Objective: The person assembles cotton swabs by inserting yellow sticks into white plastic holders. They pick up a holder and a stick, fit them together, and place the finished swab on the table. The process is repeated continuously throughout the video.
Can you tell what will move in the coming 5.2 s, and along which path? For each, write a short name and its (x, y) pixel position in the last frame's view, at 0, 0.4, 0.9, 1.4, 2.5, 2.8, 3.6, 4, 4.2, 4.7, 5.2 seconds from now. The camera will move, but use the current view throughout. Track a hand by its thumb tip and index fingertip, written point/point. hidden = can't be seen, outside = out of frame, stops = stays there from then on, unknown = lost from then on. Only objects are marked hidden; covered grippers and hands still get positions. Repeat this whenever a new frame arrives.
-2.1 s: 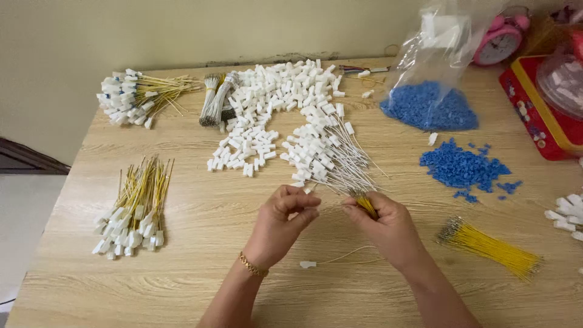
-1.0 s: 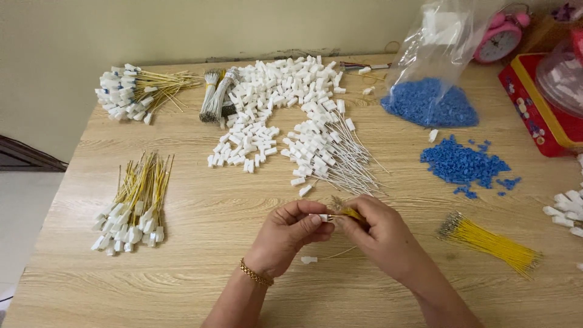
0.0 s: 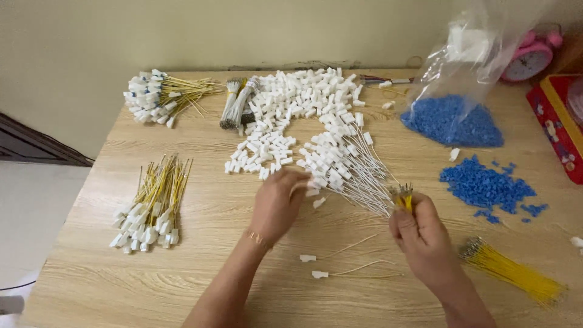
small bunch of yellow wires: (405, 200) (398, 205) (382, 213) (376, 227) (367, 229) (361, 230) (391, 218) (412, 209) (450, 196) (390, 213) (375, 219)
white plastic connector with wire: hidden hidden (325, 200) (340, 226) (346, 233) (347, 236) (325, 259) stops
white plastic connector with wire: hidden hidden (301, 175) (301, 175) (301, 175) (301, 175) (301, 175) (301, 175) (301, 175) (300, 180) (327, 207)
left hand: (306, 189)/(309, 181) (316, 167)/(318, 159) (320, 205)/(321, 198) (332, 221)/(340, 218) (335, 225)/(343, 221) (338, 230)/(345, 227) (316, 213)/(316, 207) (328, 262)/(322, 255) (323, 252)/(320, 247) (303, 183)/(300, 176) (327, 224)/(331, 217)
right hand: (398, 211)/(391, 208) (382, 215)/(380, 213) (363, 220)/(361, 216) (363, 231)/(365, 222) (358, 239)/(361, 238) (357, 239)/(360, 237) (384, 223)/(369, 220) (403, 208)/(386, 205) (442, 200)/(428, 195) (374, 219)/(371, 217) (359, 230)/(358, 225)

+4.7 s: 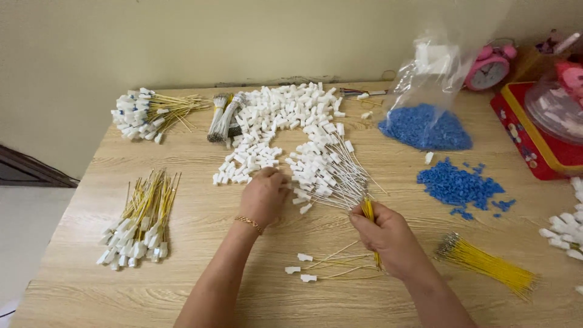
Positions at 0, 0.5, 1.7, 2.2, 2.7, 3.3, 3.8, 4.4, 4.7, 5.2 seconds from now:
small bunch of yellow wires: (369, 212) (355, 218) (355, 222) (353, 222) (351, 226) (341, 227) (346, 222) (377, 212) (379, 212) (356, 218)
white plastic connector with wire: (283, 185) (306, 206) (325, 227) (324, 227) (324, 230) (325, 234) (312, 247) (298, 262) stops
white plastic connector with wire: hidden hidden hidden hidden hidden hidden hidden hidden (303, 197) (323, 224)
left hand: (287, 188)/(284, 182) (309, 224)/(313, 217) (315, 223)/(322, 220) (315, 222)/(322, 219) (314, 225)/(321, 222) (318, 230)/(322, 227) (322, 246)/(322, 241) (307, 203)/(303, 196) (307, 199)/(299, 195) (318, 228)/(324, 220)
right hand: (354, 218)/(351, 217) (340, 229)/(339, 225) (341, 230)/(339, 228) (342, 231)/(348, 234) (338, 236)/(343, 233) (334, 237)/(342, 237) (337, 230)/(341, 242) (364, 221)/(359, 221) (364, 222)/(361, 220) (344, 230)/(341, 227)

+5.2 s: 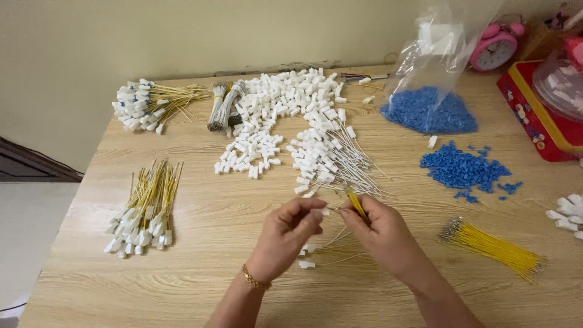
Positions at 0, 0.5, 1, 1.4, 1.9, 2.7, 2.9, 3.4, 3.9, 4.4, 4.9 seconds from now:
small bunch of yellow wires: (357, 205) (353, 210) (357, 210) (362, 211) (353, 215) (342, 219) (371, 197) (377, 199) (361, 201) (354, 211) (352, 210)
white plastic connector with wire: (324, 211) (327, 218) (329, 219) (326, 218) (328, 223) (324, 228) (317, 231) (298, 239) stops
white plastic connector with wire: hidden hidden hidden hidden hidden hidden hidden hidden (303, 180) (325, 212) (326, 216)
left hand: (318, 215)/(325, 207) (324, 217)/(327, 222) (323, 218)/(327, 222) (319, 217)/(326, 213) (319, 219)/(325, 216) (319, 228)/(324, 223) (311, 238)/(313, 232) (299, 184)/(295, 179) (301, 185)/(304, 178) (328, 219)/(330, 215) (326, 219)/(329, 216)
right hand: (345, 217)/(343, 214) (338, 223)/(336, 217) (340, 222)/(341, 221) (347, 223)/(347, 222) (340, 228)/(342, 227) (334, 229)/(342, 232) (363, 202)/(357, 207) (364, 209)/(361, 210) (350, 212)/(348, 215) (342, 221)/(339, 221) (339, 223)/(333, 217)

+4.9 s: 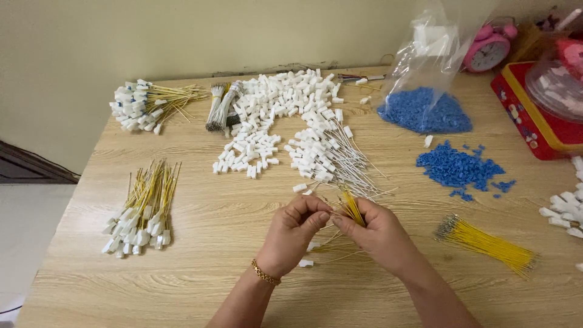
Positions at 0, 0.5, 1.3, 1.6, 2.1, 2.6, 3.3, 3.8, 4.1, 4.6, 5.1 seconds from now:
small bunch of yellow wires: (352, 207) (355, 208) (353, 212) (347, 209) (368, 191) (376, 193) (339, 216) (327, 223) (329, 227) (351, 213) (354, 218)
white plastic connector with wire: (326, 213) (324, 215) (324, 222) (322, 222) (309, 229) (330, 222) (329, 221) (309, 233) (306, 237) (306, 237) hidden
white plastic connector with wire: hidden hidden hidden hidden hidden hidden (320, 173) (280, 194) (292, 178) (307, 196) (321, 221)
left hand: (326, 216)/(328, 213) (322, 220)/(323, 209) (326, 228)/(326, 216) (324, 227)/(323, 213) (311, 234)/(312, 217) (324, 183)/(325, 171) (324, 179)/(325, 169) (280, 199)/(282, 191) (289, 183)/(292, 176) (303, 202)/(306, 196) (317, 220)/(326, 216)
right hand: (338, 219)/(333, 214) (348, 220)/(349, 214) (343, 225)/(356, 228) (339, 223)/(351, 229) (359, 201)/(361, 216) (365, 204)/(361, 199) (339, 229)/(349, 225) (329, 234)/(329, 225) (334, 240)/(332, 232) (345, 223)/(342, 223) (343, 228)/(341, 223)

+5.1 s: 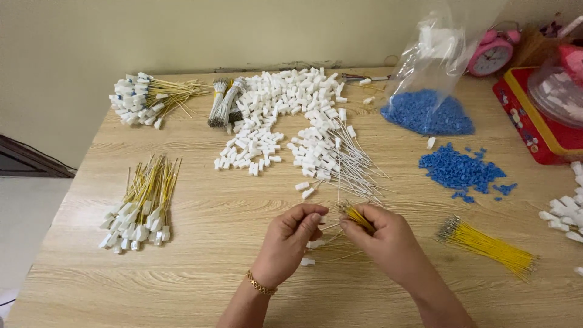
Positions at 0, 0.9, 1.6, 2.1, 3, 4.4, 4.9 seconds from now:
small bunch of yellow wires: (356, 217) (352, 223) (346, 224) (338, 227) (388, 197) (358, 213) (357, 216)
white plastic connector with wire: (322, 219) (328, 229) (326, 228) (324, 231) hidden hidden hidden
left hand: (319, 218)/(328, 214) (319, 224)/(329, 224) (317, 221)/(326, 219) (318, 231)/(324, 231) (338, 141)/(333, 140) (330, 223)/(333, 216) (308, 213)/(316, 207)
right hand: (345, 226)/(343, 222) (343, 235)/(347, 222) (340, 235)/(342, 231) (333, 236)/(336, 232) (379, 200)/(377, 200) (344, 222)/(341, 218) (344, 223)/(341, 220)

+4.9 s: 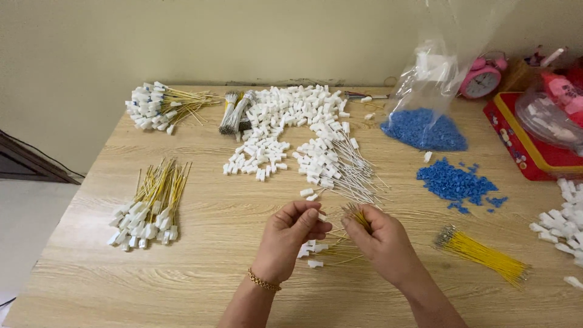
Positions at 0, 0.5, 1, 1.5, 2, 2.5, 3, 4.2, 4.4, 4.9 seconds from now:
small bunch of yellow wires: (359, 218) (358, 220) (351, 222) (346, 225) (380, 202) (399, 202) (378, 203) (353, 224) (355, 223) (347, 223)
white plastic connector with wire: (322, 217) (322, 222) (325, 224) (329, 229) hidden hidden hidden hidden hidden hidden
white plastic connector with wire: hidden hidden hidden hidden hidden hidden (323, 180) (328, 226) stops
left hand: (314, 213)/(320, 208) (313, 212)/(317, 215) (315, 217)/(318, 219) (320, 222)/(322, 224) (315, 225)/(310, 222) (325, 165)/(324, 156) (319, 184)/(319, 183) (320, 226)/(324, 221) stops
right hand: (347, 223)/(344, 222) (343, 225)/(342, 226) (340, 228)/(342, 228) (338, 231)/(340, 231) (375, 208)/(362, 205) (389, 205)/(383, 205) (363, 210)/(361, 208) (339, 231)/(338, 221) (340, 230)/(342, 226) (340, 231)/(343, 221)

